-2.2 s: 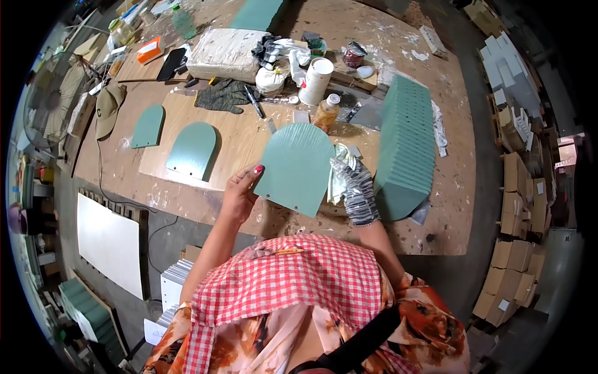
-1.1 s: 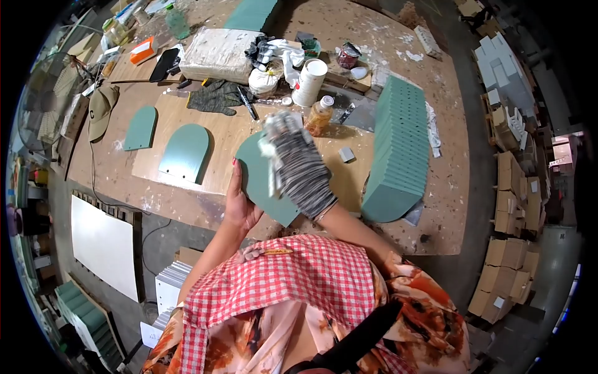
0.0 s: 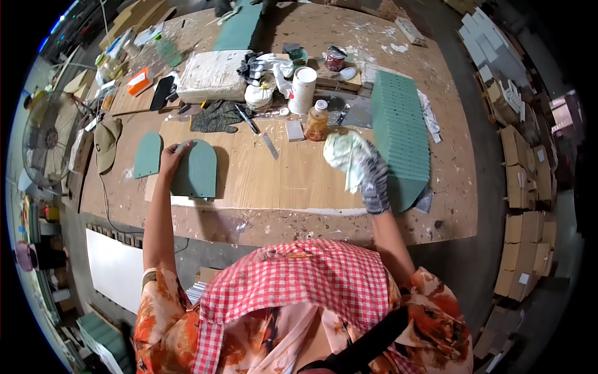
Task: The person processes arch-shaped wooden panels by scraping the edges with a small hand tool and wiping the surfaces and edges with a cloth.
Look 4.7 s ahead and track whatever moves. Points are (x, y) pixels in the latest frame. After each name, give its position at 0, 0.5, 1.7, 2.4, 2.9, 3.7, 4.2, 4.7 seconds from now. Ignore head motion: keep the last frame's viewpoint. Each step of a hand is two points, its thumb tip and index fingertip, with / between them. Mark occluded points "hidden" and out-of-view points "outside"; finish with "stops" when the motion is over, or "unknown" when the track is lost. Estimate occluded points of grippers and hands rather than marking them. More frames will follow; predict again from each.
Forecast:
green arch-shaped wooden panel: (406, 193) (406, 193) (406, 193) (391, 190) (381, 201) (315, 180) (311, 177) (299, 184)
white wiping cloth: (346, 156) (360, 127) (318, 102) (451, 229) (483, 221) (335, 101) (329, 130) (307, 172)
plastic bottle of amber liquid: (317, 122) (317, 122) (319, 129) (471, 210) (463, 202) (325, 114) (330, 105) (330, 105)
left hand: (188, 146)/(186, 151) (219, 169)/(193, 140) (250, 167)/(242, 139) (382, 187)/(373, 179) (360, 202)/(362, 196) (289, 200)/(287, 191) (292, 196)/(289, 190) (293, 196)/(290, 193)
right hand: (361, 158)/(359, 143) (368, 125)/(378, 111) (322, 115)/(323, 105) (451, 221)/(455, 215) (486, 218)/(493, 208) (335, 97)/(339, 92) (322, 141)/(322, 122) (303, 177)/(305, 163)

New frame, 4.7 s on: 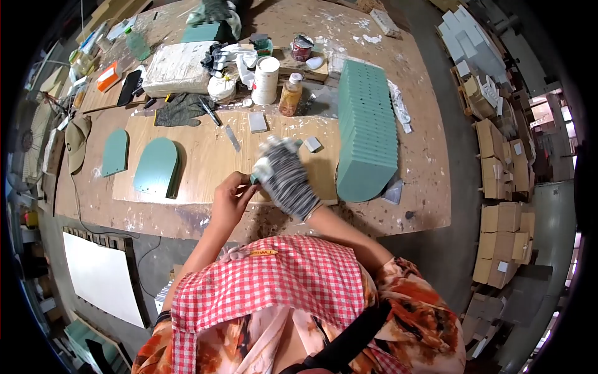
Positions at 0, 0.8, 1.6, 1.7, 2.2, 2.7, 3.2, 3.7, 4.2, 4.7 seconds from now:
green arch-shaped wooden panel: (259, 176) (274, 163) (275, 169) (272, 172) (264, 174) (261, 178) (270, 158) (275, 175) (289, 158) (270, 176)
white wiping cloth: (265, 163) (238, 179) (313, 141) (319, 138) (279, 152) (282, 138) (266, 154) (312, 148) (264, 164) (314, 151)
left hand: (252, 188)/(249, 185) (244, 198)/(241, 192) (253, 194)/(255, 184) (251, 194)/(253, 184) (259, 189)/(256, 183) (264, 190)/(261, 177) (260, 192)/(258, 182) (263, 200)/(267, 181) (260, 202)/(263, 185) (259, 201)/(262, 181)
right hand: (261, 169)/(263, 154) (237, 196)/(229, 183) (310, 136)/(316, 127) (315, 137)/(320, 126) (272, 165)/(270, 145) (274, 169)/(262, 153) (265, 181)/(254, 164) (315, 143)/(313, 131) (261, 191)/(252, 183) (319, 140)/(314, 134)

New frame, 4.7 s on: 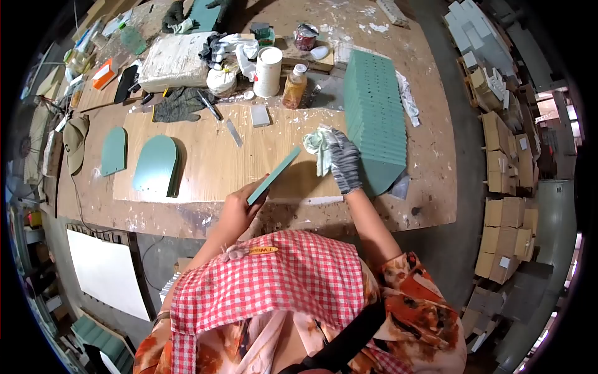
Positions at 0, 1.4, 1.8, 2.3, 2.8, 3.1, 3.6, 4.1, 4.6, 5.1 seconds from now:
green arch-shaped wooden panel: (274, 175) (255, 173) (258, 177) (249, 187) (255, 182) (263, 178) (257, 181) (256, 181) (261, 179) (261, 178)
white wiping cloth: (320, 148) (293, 147) (273, 143) (265, 162) (274, 157) (304, 152) (290, 172) (282, 163) (295, 123) (287, 71)
left hand: (262, 201)/(264, 181) (239, 193)/(240, 183) (245, 194)/(247, 185) (248, 200)/(254, 185) (245, 200)/(252, 185) (245, 202)/(255, 182) (245, 201)/(256, 181) (246, 200)/(254, 184) stops
right hand: (325, 136)/(319, 130) (312, 132)/(298, 128) (282, 159)/(277, 147) (261, 181)/(252, 165) (276, 172)/(268, 157) (312, 138)/(301, 136) (293, 157)/(286, 152) (291, 148)/(282, 142) (306, 119)/(302, 108) (286, 70)/(287, 60)

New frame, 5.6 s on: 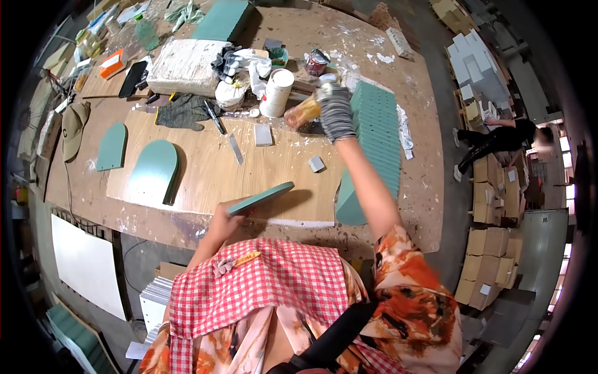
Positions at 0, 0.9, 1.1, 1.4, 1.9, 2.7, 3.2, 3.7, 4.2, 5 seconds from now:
green arch-shaped wooden panel: (260, 198) (260, 199) (260, 200) (261, 201) (254, 190) (266, 182) (272, 178) (244, 191) (252, 184) (251, 182)
white wiping cloth: (325, 92) (371, 119) (375, 148) (364, 119) (312, 101) (224, 189) (229, 185) (258, 171) (281, 169) (279, 172)
plastic bottle of amber liquid: (306, 111) (332, 131) (368, 115) (323, 115) (299, 114) (301, 108) stops
left hand: (241, 218)/(250, 205) (242, 217)/(253, 203) (241, 219)/(253, 203) (240, 221)/(255, 202) (237, 211)/(246, 195) (237, 202)/(243, 191) (240, 198)/(244, 189) (239, 204)/(244, 197) stops
right hand: (319, 93)/(327, 88) (369, 120)/(373, 107) (393, 129)/(383, 120) (364, 112)/(364, 106) (310, 100)/(314, 92) (227, 202)/(223, 192) (230, 196)/(228, 185) (252, 178)/(251, 162) (285, 162)/(279, 155) (290, 159)/(279, 157)

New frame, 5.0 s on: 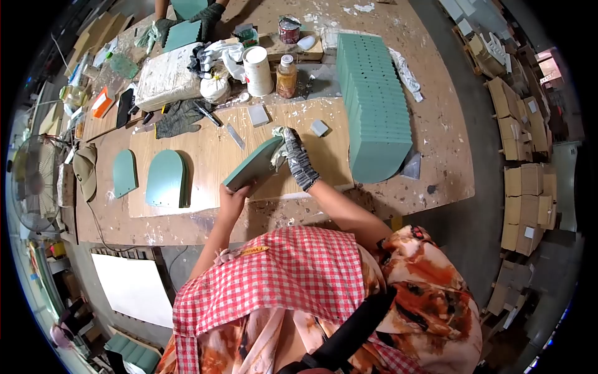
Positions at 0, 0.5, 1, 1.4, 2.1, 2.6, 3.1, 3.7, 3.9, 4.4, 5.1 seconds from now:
green arch-shaped wooden panel: (253, 165) (242, 173) (241, 188) (253, 178) (273, 155) (257, 189) (253, 187) (258, 176) (268, 160) (244, 147) (245, 160)
white wiping cloth: (279, 147) (237, 151) (231, 166) (274, 166) (247, 148) (280, 172) (263, 166) (261, 135) (233, 146) (238, 177) (278, 161)
left hand: (247, 187)/(251, 178) (251, 188)/(251, 180) (251, 192)/(251, 189) (250, 198)/(252, 190) (253, 191)/(252, 185) (249, 208)/(251, 191) (254, 200)/(255, 184) (230, 184)/(242, 175) (214, 172)/(240, 159) (200, 156)/(226, 142) (199, 165)/(219, 151)
right hand: (286, 130)/(275, 132) (236, 156)/(237, 144) (234, 174)/(227, 157) (276, 147)/(265, 148) (233, 192)/(223, 175) (286, 158)/(277, 153) (270, 165)/(260, 159) (270, 140)/(267, 126) (235, 169)/(225, 154) (254, 195)/(236, 193) (286, 177)/(273, 170)

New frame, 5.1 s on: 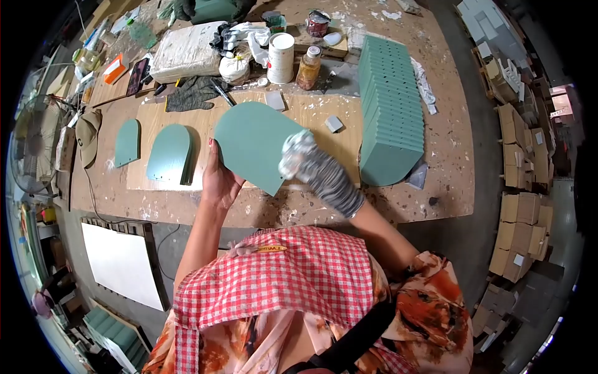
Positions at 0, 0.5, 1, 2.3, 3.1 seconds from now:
green arch-shaped wooden panel: (260, 144) (273, 163) (265, 163) (275, 162) (295, 158)
white wiping cloth: (294, 150) (347, 128) (325, 154) (275, 121) (256, 170)
left hand: (211, 142)/(234, 130) (223, 151)/(247, 145) (215, 152)/(238, 145) (240, 151)/(274, 146) (245, 145)/(266, 143)
right hand: (300, 168)/(288, 159) (349, 128)/(346, 113) (329, 161)/(323, 147) (275, 142)/(263, 126) (258, 187)/(252, 180)

